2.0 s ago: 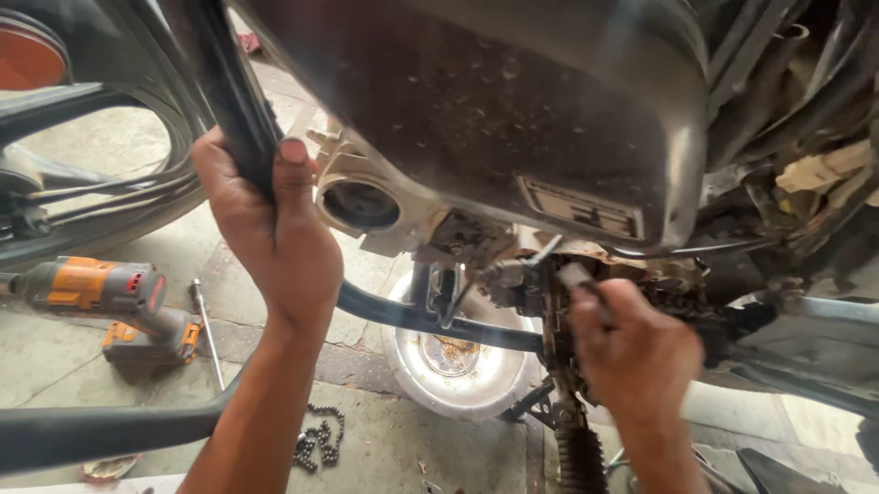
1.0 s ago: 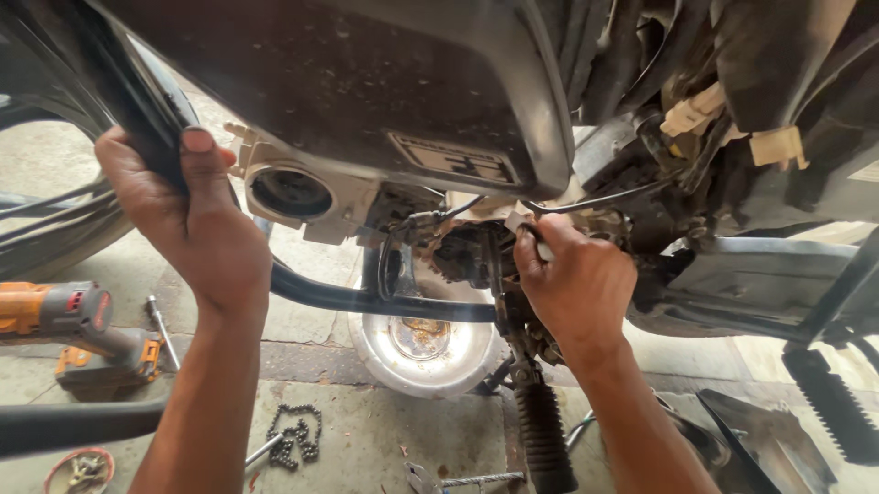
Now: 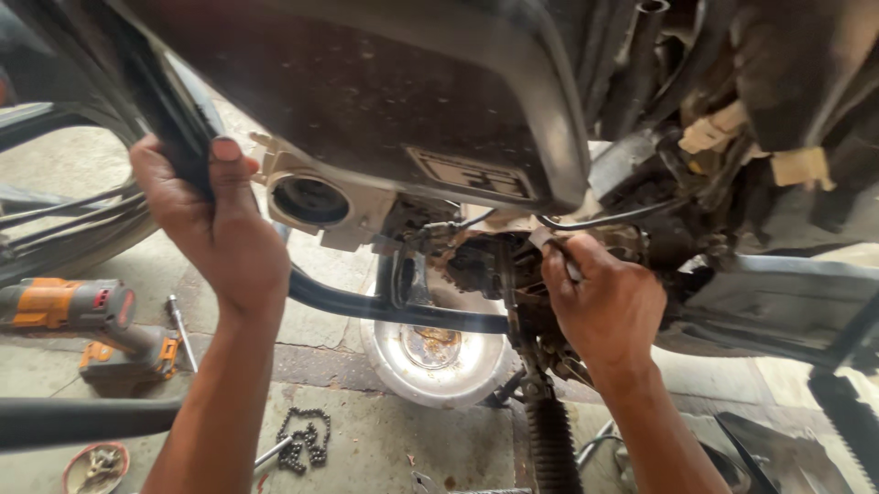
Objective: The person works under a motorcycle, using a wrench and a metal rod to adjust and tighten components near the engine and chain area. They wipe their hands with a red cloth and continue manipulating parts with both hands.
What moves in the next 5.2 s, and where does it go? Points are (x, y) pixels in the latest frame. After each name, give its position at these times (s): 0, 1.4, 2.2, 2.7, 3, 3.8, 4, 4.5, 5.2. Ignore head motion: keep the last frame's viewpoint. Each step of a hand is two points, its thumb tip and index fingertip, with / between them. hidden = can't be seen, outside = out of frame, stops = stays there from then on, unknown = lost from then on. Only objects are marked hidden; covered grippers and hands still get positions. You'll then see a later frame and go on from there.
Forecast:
flat metal scraper blade: (556, 252) (546, 252) (522, 250) (539, 277) (548, 256) (541, 253) (524, 254) (530, 256) (516, 246)
left hand: (221, 140)/(211, 154) (224, 137)/(213, 155) (225, 139)/(216, 156) (239, 146)/(225, 153) (236, 144)/(223, 154) (243, 145)/(233, 156) (237, 142)/(223, 154) stops
right hand: (550, 246)/(567, 253) (539, 242)/(550, 244) (514, 238)/(531, 258) (539, 277)/(553, 292) (544, 252)/(558, 258) (529, 241)/(545, 262) (519, 243)/(538, 264) (524, 242)/(543, 265) (507, 234)/(525, 267)

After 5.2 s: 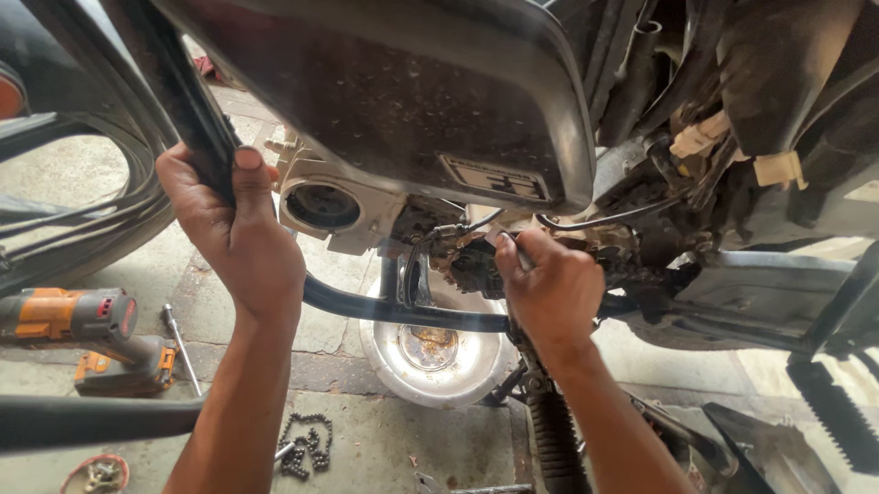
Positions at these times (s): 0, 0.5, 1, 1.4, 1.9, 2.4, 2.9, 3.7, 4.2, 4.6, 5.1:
flat metal scraper blade: (514, 247) (522, 260) (516, 257) (445, 240) (526, 256) (487, 255) (513, 376) outside (452, 471) (489, 479) (563, 374)
blue-handled pliers: (429, 486) (429, 486) (429, 486) (429, 486) (429, 486) (429, 486) (429, 486) outside outside hidden hidden
left hand: (246, 145)/(235, 162) (246, 148)/(233, 162) (247, 149)/(236, 166) (248, 154)/(228, 158) (251, 150)/(231, 151) (243, 149)/(233, 164) (306, 183)/(200, 168) outside (429, 485)/(435, 466) (489, 473)/(497, 469) (530, 368)/(533, 355)
right hand: (505, 236)/(523, 267) (518, 252)/(532, 273) (513, 250)/(528, 272) (428, 247)/(453, 254) (523, 250)/(534, 261) (484, 241)/(489, 236) (528, 390)/(520, 371) outside outside/(430, 481) (489, 490)/(494, 465) (553, 377)/(554, 358)

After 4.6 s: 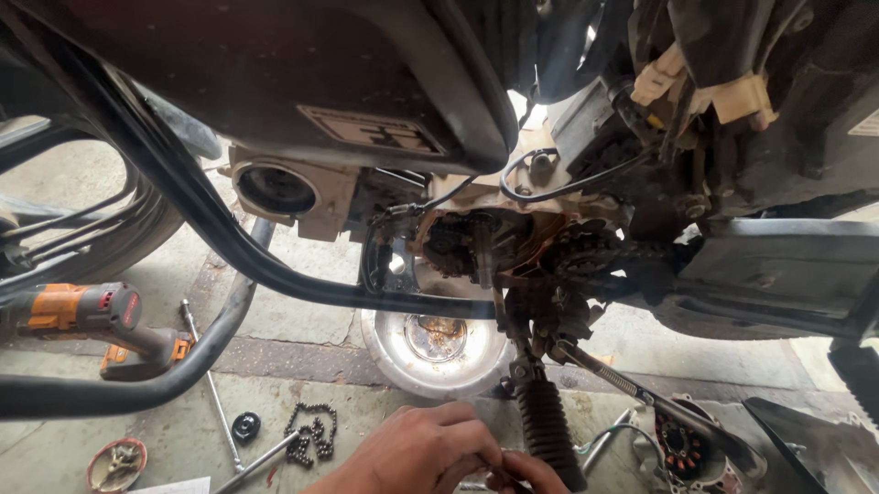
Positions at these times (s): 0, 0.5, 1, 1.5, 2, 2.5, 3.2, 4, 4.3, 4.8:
flat metal scraper blade: (494, 473) (560, 362) (586, 254) (556, 255) (589, 261) (585, 258) (527, 251) (569, 259) (565, 254) (554, 258)
left hand: (478, 466)/(487, 462) (517, 356)/(521, 341) (475, 209)/(487, 190) (476, 217)/(485, 209) (478, 220)/(482, 213) (479, 221)/(485, 212) (477, 217)/(494, 204) (473, 220)/(496, 203) (483, 214)/(498, 198) (469, 202)/(502, 185)
right hand: (504, 485)/(510, 460) (554, 367)/(554, 347) (586, 256)/(590, 242) (565, 261)/(570, 244) (592, 265)/(599, 251) (588, 264)/(591, 248) (528, 250)/(533, 233) (574, 265)/(578, 248) (567, 255)/(570, 236) (557, 262)/(564, 246)

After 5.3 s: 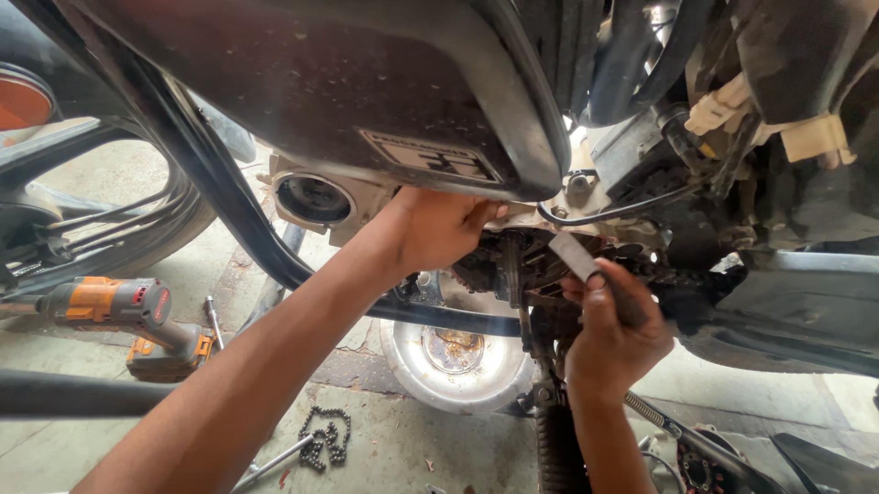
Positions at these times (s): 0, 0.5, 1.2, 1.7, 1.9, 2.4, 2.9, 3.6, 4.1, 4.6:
flat metal scraper blade: (593, 274) (586, 258) (576, 262) (574, 259) (575, 258) (567, 262) (563, 256) (560, 258) (558, 252) (553, 245)
left hand: (494, 206)/(519, 201) (491, 201)/(531, 200) (493, 213)/(513, 209) (488, 219)/(535, 207) (489, 219)/(536, 208) (506, 217)/(532, 206) (500, 220)/(538, 208) (503, 221)/(542, 206) (495, 227)/(537, 211) (494, 221)/(532, 203)
right hand: (595, 280)/(601, 263) (590, 266)/(597, 255) (581, 273)/(577, 267) (575, 261)/(563, 277) (576, 261)/(564, 279) (571, 262)/(561, 272) (570, 259)/(559, 269) (564, 256)/(552, 273) (563, 252)/(550, 265) (559, 241)/(556, 251)

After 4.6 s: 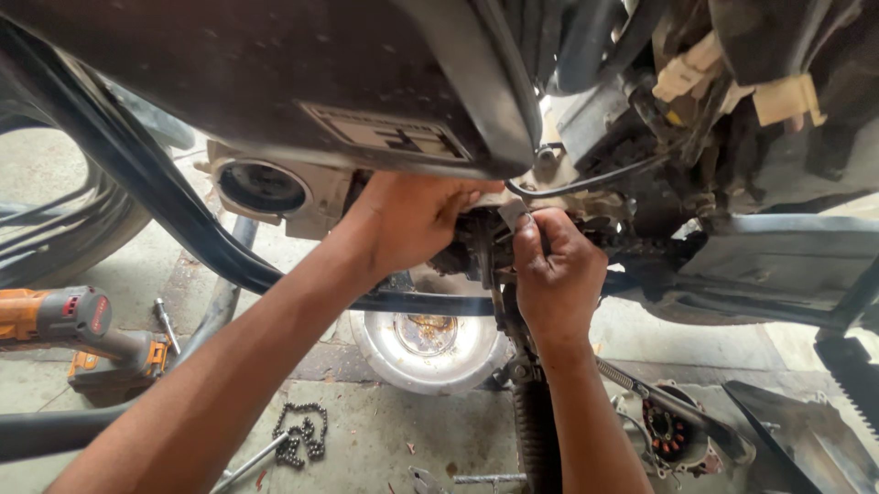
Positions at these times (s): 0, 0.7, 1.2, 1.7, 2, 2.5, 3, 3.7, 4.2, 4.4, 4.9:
flat metal scraper blade: (521, 221) (484, 235) (529, 253) (574, 251) (567, 247) (567, 232) (559, 229) (552, 242) (560, 233) (554, 234) (503, 249)
left hand: (460, 200)/(498, 179) (464, 193)/(485, 186) (486, 236)/(490, 223) (488, 233)/(504, 194) (486, 236)/(509, 207) (471, 215)/(493, 185) (461, 206)/(491, 180) (460, 204)/(493, 187) (459, 209)/(493, 185) (461, 203)/(491, 180) (461, 195)/(493, 174)
right hand: (526, 216)/(524, 227) (492, 234)/(502, 237) (516, 253)/(524, 234) (567, 244)/(567, 227) (557, 238)/(560, 225) (554, 222)/(554, 206) (552, 221)/(550, 205) (540, 231)/(544, 213) (546, 224)/(549, 207) (544, 225)/(545, 208) (516, 228)/(513, 212)

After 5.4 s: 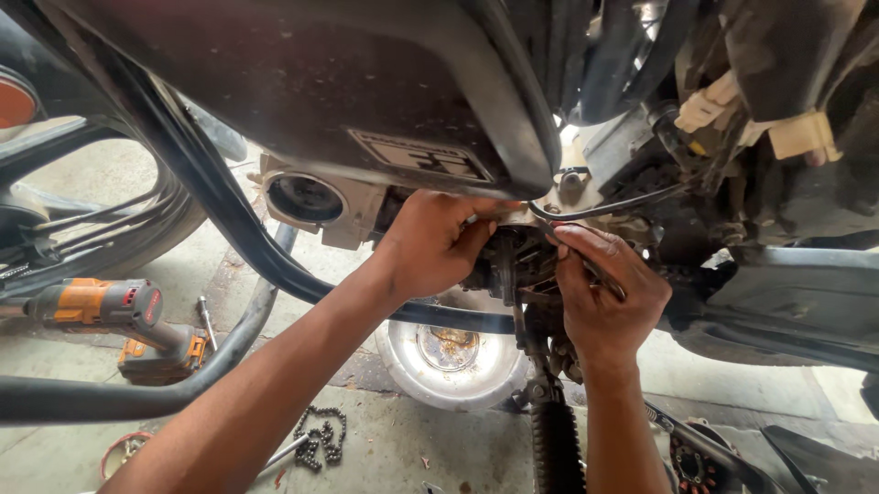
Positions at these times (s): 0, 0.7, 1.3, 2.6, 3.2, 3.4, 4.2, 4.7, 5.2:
flat metal scraper blade: (578, 255) (587, 268) (582, 266) (601, 267) (520, 274) (547, 279) (600, 261) (612, 278) (602, 283)
left hand: (483, 221)/(514, 201) (488, 227)/(521, 207) (490, 229)/(528, 205) (496, 227)/(530, 203) (486, 222)/(517, 205) (493, 221)/(513, 214) (505, 231)/(513, 217) (513, 238)/(521, 221) (522, 219)/(512, 225)
right hand: (565, 246)/(567, 228) (577, 245)/(581, 232) (571, 244)/(571, 231) (588, 245)/(589, 236) (509, 249)/(495, 240) (534, 264)/(535, 248) (591, 244)/(591, 238) (602, 264)/(609, 253) (593, 273)/(600, 258)

